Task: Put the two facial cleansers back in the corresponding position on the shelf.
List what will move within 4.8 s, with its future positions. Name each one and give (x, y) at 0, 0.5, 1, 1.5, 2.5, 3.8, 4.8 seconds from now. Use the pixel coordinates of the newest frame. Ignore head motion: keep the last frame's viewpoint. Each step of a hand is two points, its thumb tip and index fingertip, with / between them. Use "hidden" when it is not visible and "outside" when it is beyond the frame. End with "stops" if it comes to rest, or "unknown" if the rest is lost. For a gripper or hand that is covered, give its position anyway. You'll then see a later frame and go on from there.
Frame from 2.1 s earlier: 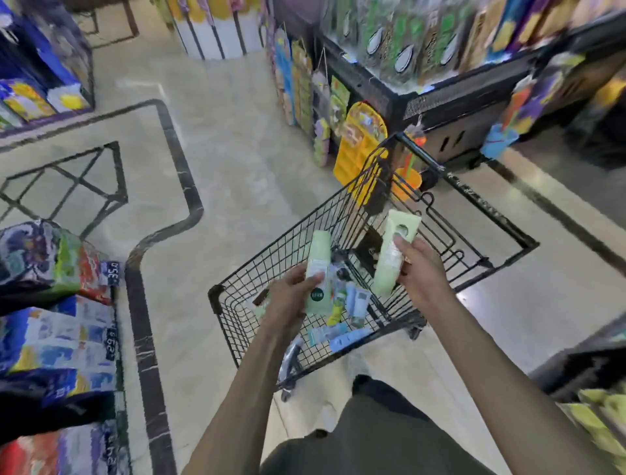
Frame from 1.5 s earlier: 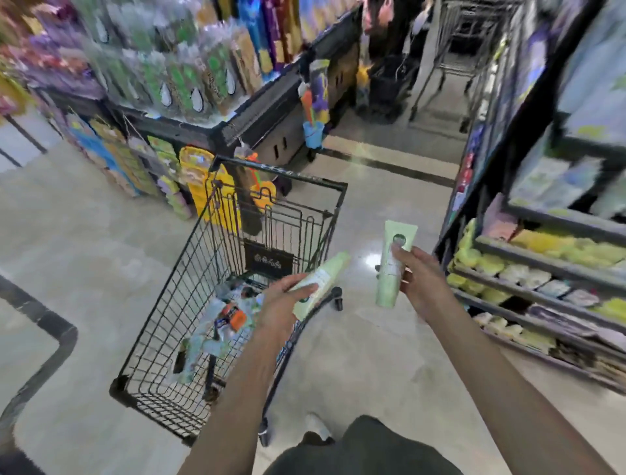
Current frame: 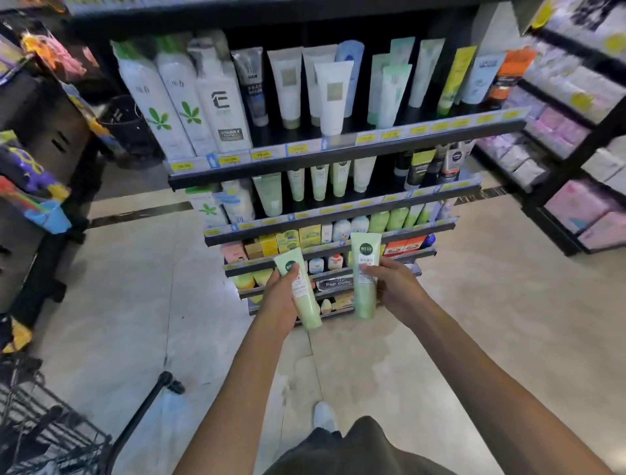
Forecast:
light green cleanser tube with round dark green logo: (299, 287) (318, 229) (320, 198) (317, 189) (316, 190) (325, 182) (328, 178)
light green cleanser tube with round dark green logo: (365, 274) (365, 218) (363, 188) (354, 178) (349, 178) stops
left hand: (300, 268)/(299, 269) (324, 235)/(320, 226) (324, 203)/(315, 199) (319, 187)/(311, 179) (319, 193)/(312, 185) (328, 191)/(319, 183) (281, 302)/(264, 299)
right hand: (360, 269)/(355, 264) (358, 224)/(357, 217) (356, 195)/(356, 186) (348, 177)/(351, 167) (343, 190)/(348, 178) (356, 210)/(361, 200) (323, 310)/(314, 301)

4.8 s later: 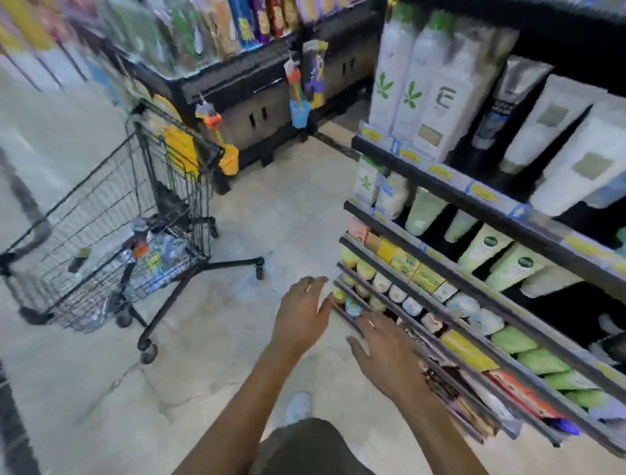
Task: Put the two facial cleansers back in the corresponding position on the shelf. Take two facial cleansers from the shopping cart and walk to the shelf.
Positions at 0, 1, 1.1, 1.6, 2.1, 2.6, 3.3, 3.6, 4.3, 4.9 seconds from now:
light green cleanser tube with round dark green logo: hidden hidden hidden (90, 258) (90, 258) (90, 258) (89, 258) (75, 238) (21, 182) (70, 178)
white cleanser tube: hidden (116, 238) (116, 238) (116, 238) (116, 238) (116, 238) (109, 234) (98, 220) (52, 166) (83, 171)
left hand: (330, 295)/(325, 280) (54, 299)/(50, 295) (52, 280)/(47, 275) (41, 233)/(36, 230) (47, 249)/(43, 244) (80, 269)/(81, 261) (83, 267)/(83, 260) (68, 242)/(73, 243) (18, 182)/(20, 179) (54, 182)/(62, 174)
right hand: (352, 337)/(356, 324) (117, 260)/(122, 251) (116, 252)/(122, 245) (81, 205)/(84, 201) (70, 215)/(77, 211) (120, 242)/(113, 233) (108, 230)/(112, 229) (97, 215)/(101, 215) (39, 167)/(49, 164) (72, 169)/(90, 163)

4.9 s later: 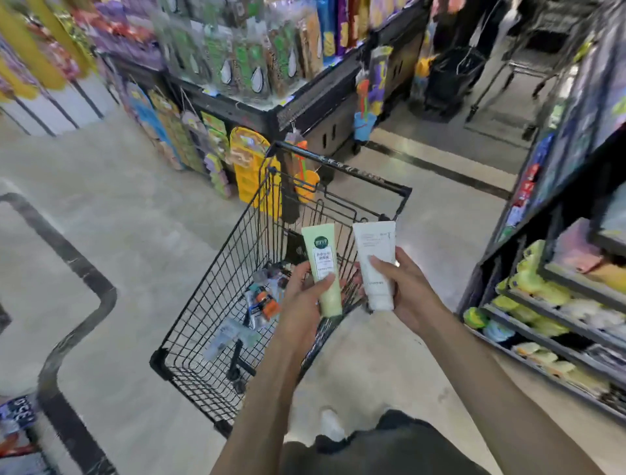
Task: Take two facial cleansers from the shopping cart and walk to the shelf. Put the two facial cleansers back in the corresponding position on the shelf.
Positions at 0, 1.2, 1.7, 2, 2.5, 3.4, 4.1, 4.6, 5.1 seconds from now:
light green cleanser tube with round dark green logo: (324, 268) outside outside outside outside outside outside outside outside
white cleanser tube: (377, 263) outside outside outside outside outside outside outside outside
left hand: (332, 282)/(322, 266) outside outside outside outside outside outside outside outside
right hand: (370, 264)/(370, 250) outside outside outside outside outside outside outside outside

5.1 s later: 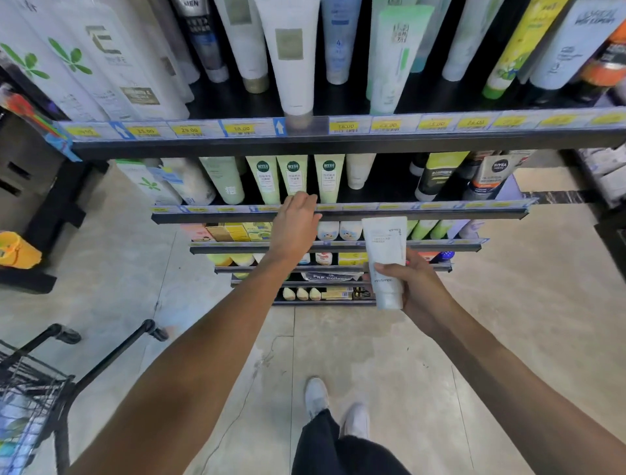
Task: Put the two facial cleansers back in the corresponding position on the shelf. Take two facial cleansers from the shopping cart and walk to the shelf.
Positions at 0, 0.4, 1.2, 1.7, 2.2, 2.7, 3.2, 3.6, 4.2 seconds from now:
white cleanser tube: (386, 261) (392, 219) (370, 176) (359, 179) (362, 177) (362, 179) (362, 179) hidden hidden
left hand: (318, 213)/(312, 196) (318, 217)/(312, 207) (316, 208)/(313, 207) (316, 208)/(313, 207) (316, 208)/(313, 207) (308, 238)/(301, 217) (181, 390)/(157, 376) outside outside
right hand: (376, 269)/(376, 247) (379, 225)/(385, 202) (359, 185)/(368, 163) (351, 191)/(358, 167) (356, 192)/(366, 167) (374, 219)/(389, 195) (231, 362)/(220, 326) outside outside

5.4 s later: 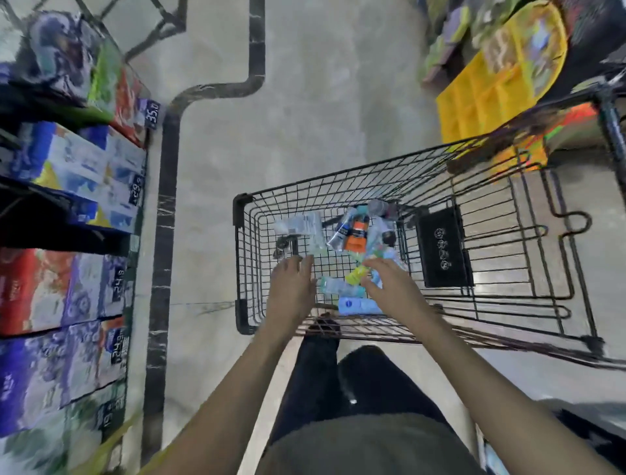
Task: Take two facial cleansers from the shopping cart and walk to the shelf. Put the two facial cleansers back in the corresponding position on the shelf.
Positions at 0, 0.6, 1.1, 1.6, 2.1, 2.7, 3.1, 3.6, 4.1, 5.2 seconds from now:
black and lime green cleanser tube: hidden hidden hidden (308, 224) (330, 229) (392, 311) outside outside outside hidden
orange L'Oreal Men Expert tube: (358, 237) (358, 237) (354, 236) (361, 239) (406, 238) (479, 362) outside outside outside hidden
left hand: (311, 283)/(308, 260) (293, 238)/(297, 218) (293, 228)/(296, 214) (310, 230)/(307, 221) (334, 237)/(332, 222) (392, 322)/(403, 308) outside outside outside unknown
right hand: (362, 280)/(363, 265) (359, 226)/(368, 223) (351, 226)/(361, 227) (356, 239)/(362, 223) (411, 247)/(416, 224) (489, 371)/(490, 349) outside outside outside unknown

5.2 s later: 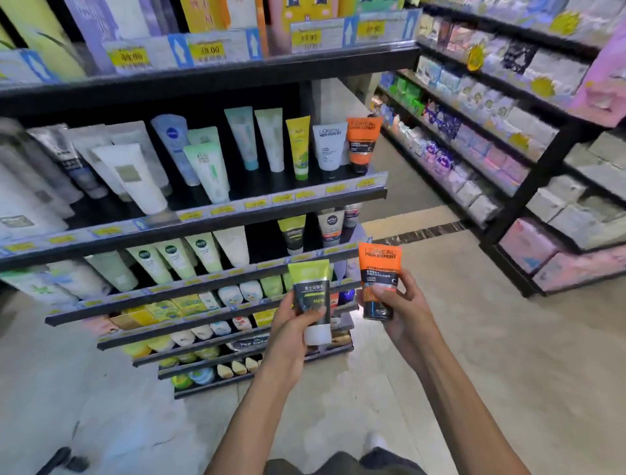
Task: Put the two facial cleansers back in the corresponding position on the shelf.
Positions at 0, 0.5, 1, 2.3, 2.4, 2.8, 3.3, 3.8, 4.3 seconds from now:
black and lime green cleanser tube: (312, 301) (346, 280) (333, 273) (293, 273) (288, 269) (270, 253) (264, 237) stops
orange L'Oreal Men Expert tube: (379, 280) (386, 165) (367, 142) (368, 152) stops
left hand: (325, 312)/(311, 290) (360, 288)/(344, 269) (348, 279)/(331, 265) (313, 281)/(297, 270) (306, 277)/(291, 268) (288, 262)/(269, 254) (279, 242)/(259, 237) (277, 246)/(259, 240) (275, 251)/(260, 246)
right hand: (368, 291)/(377, 269) (389, 177)/(394, 154) (366, 153)/(377, 130) (358, 241)/(361, 232) (351, 244)/(352, 231) (343, 254)/(347, 243) (347, 255)/(349, 245) stops

